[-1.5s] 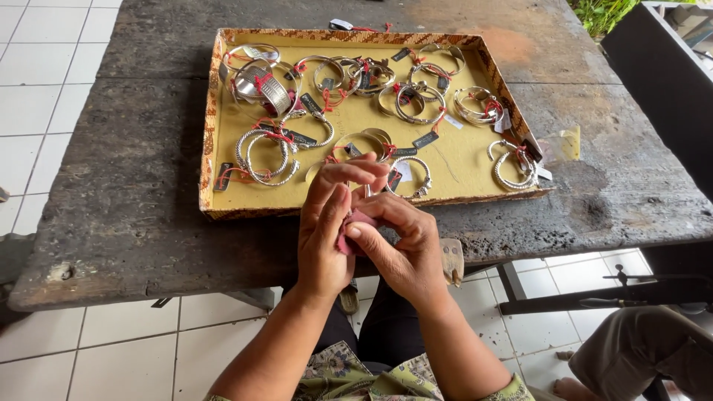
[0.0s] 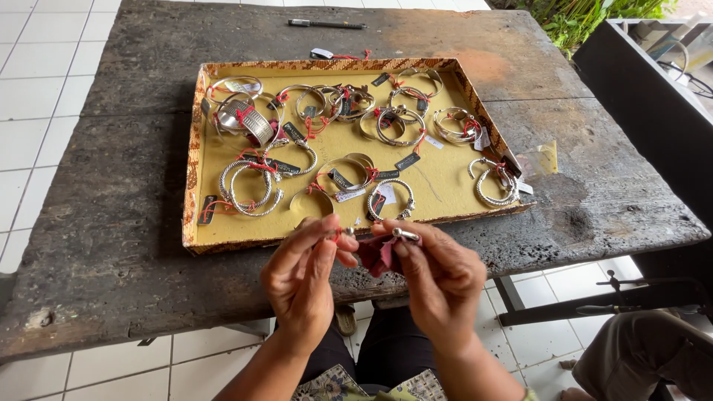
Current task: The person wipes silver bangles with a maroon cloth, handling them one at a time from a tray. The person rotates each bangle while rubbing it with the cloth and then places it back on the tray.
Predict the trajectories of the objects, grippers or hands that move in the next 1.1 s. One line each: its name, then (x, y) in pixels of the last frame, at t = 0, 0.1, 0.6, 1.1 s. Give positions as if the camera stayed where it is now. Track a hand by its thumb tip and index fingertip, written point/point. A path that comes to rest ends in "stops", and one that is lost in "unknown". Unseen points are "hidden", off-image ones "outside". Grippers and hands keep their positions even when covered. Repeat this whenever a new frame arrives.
silver bangle with red string: (375, 233) (391, 228) (358, 115) (347, 151)
maroon cloth: (377, 254) (387, 233) (359, 114) (353, 148)
left hand: (328, 247)/(336, 221) (339, 256)/(349, 233) (352, 137)/(364, 150) (330, 169)/(344, 192)
right hand: (400, 248)/(389, 224) (412, 225)/(395, 207) (364, 108)/(354, 100) (361, 141)/(351, 135)

